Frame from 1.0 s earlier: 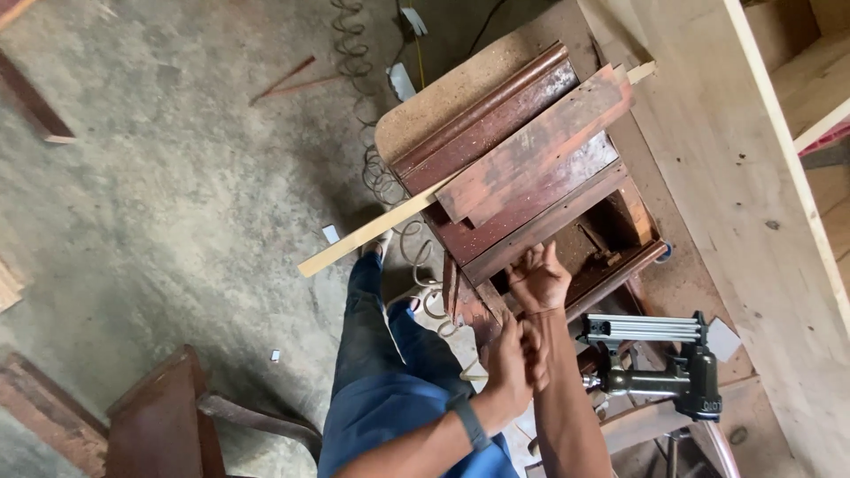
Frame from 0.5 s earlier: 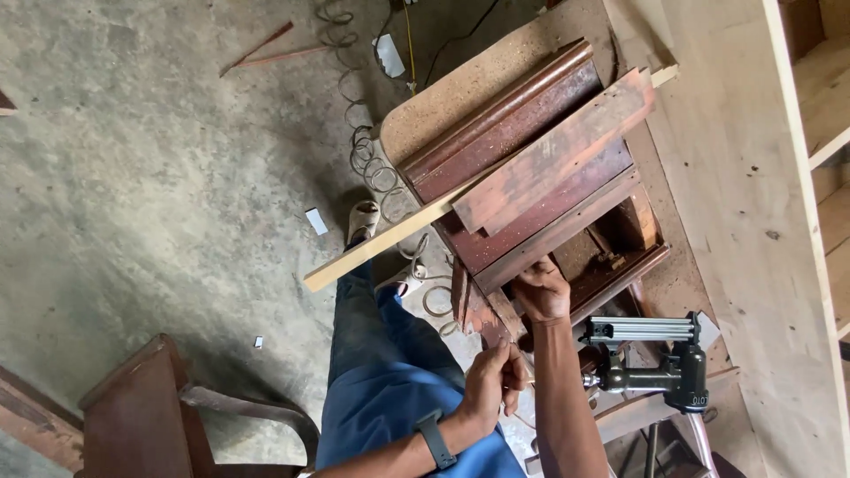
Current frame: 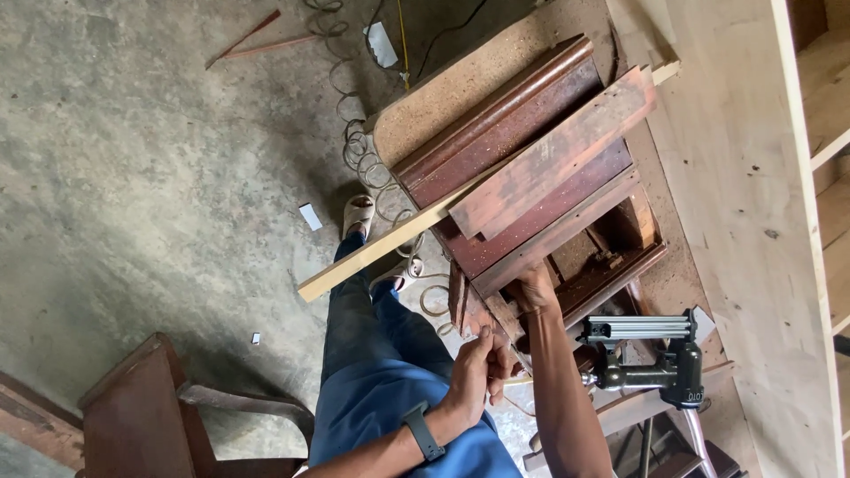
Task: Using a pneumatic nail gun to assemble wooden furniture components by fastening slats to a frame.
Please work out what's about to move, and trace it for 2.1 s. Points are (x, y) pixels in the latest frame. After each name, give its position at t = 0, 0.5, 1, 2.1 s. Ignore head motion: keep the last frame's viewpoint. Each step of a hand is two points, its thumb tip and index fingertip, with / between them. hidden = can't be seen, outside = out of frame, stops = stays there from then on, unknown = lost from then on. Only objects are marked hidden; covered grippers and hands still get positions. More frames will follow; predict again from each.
right hand: (510, 275)/(520, 270) (507, 276)/(513, 266) (507, 272)/(522, 269) (562, 266)/(571, 263)

